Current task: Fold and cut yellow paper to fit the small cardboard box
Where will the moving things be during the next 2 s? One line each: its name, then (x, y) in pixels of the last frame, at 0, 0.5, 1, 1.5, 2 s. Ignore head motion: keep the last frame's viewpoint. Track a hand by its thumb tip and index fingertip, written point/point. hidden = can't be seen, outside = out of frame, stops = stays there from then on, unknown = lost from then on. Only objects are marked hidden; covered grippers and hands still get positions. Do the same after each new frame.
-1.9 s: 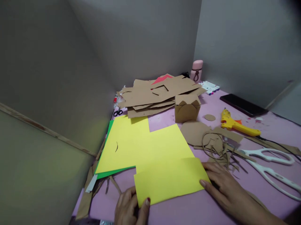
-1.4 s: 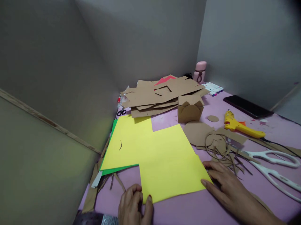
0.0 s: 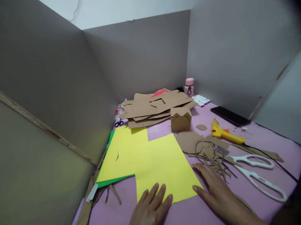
left hand: (164, 208)/(172, 197) outside/(173, 200) outside/(153, 203) (154, 222)/(155, 197) (142, 181)/(138, 176)
right hand: (196, 185)/(193, 169) (170, 218)/(165, 197) outside/(181, 189) outside/(166, 204) outside/(176, 205)

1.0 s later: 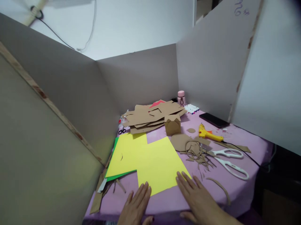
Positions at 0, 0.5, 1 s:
left hand: (148, 212)/(152, 189) (153, 207)/(154, 186) (143, 174)/(139, 172)
right hand: (183, 215)/(175, 180) (171, 223)/(162, 189) (177, 211)/(169, 188)

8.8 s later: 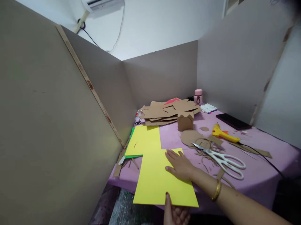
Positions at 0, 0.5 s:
left hand: (167, 194)/(180, 195) (185, 191)/(193, 200)

